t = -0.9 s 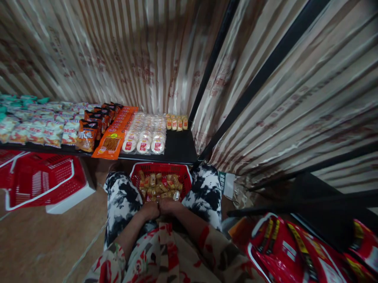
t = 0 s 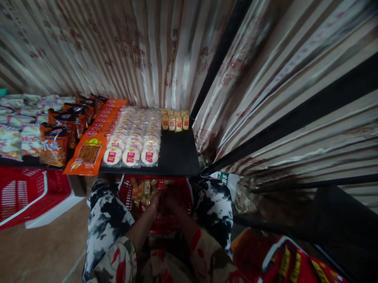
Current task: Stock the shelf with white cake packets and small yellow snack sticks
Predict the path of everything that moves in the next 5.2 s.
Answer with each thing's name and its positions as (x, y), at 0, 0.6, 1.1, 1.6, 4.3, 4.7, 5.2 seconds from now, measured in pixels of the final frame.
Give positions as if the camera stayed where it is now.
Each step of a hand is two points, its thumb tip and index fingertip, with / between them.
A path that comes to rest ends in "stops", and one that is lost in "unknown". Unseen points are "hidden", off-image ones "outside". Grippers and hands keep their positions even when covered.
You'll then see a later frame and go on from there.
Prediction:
left hand: (164, 190)/(169, 192) (154, 209)/(156, 207) (153, 213)/(153, 208) (152, 214)/(153, 208) (171, 195)/(173, 195) (170, 192)/(172, 193) (172, 182)/(172, 186)

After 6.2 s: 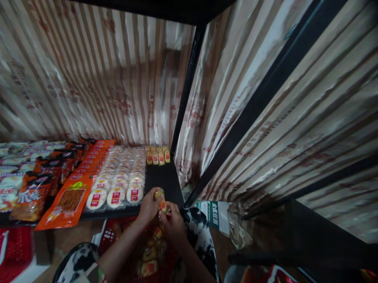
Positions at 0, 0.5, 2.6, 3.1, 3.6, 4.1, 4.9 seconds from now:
small yellow snack packet: (161, 201) (164, 189) (174, 158) (172, 155) stops
left hand: (161, 196)/(162, 191) (163, 184)/(165, 179) (166, 163)/(169, 160) (166, 163)/(169, 159) stops
right hand: (162, 212)/(162, 205) (163, 194)/(166, 186) (173, 160)/(177, 159) (173, 159)/(174, 155) (171, 161)/(173, 156) (171, 161)/(170, 156) (170, 162)/(171, 153)

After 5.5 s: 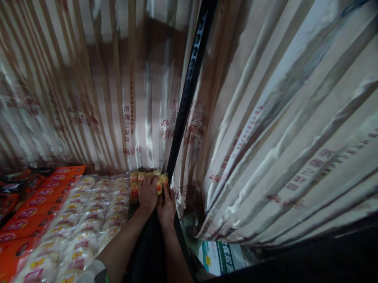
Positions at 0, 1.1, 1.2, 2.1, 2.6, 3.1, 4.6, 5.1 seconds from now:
bunch of small yellow snack packets: (147, 184) (147, 185) (147, 185) (147, 186) (147, 185) (148, 190) (148, 193) (147, 194)
left hand: (156, 185)/(158, 178) (153, 185)/(157, 181) (153, 185)/(157, 181) (154, 185)/(158, 183) (155, 178)/(158, 172) stops

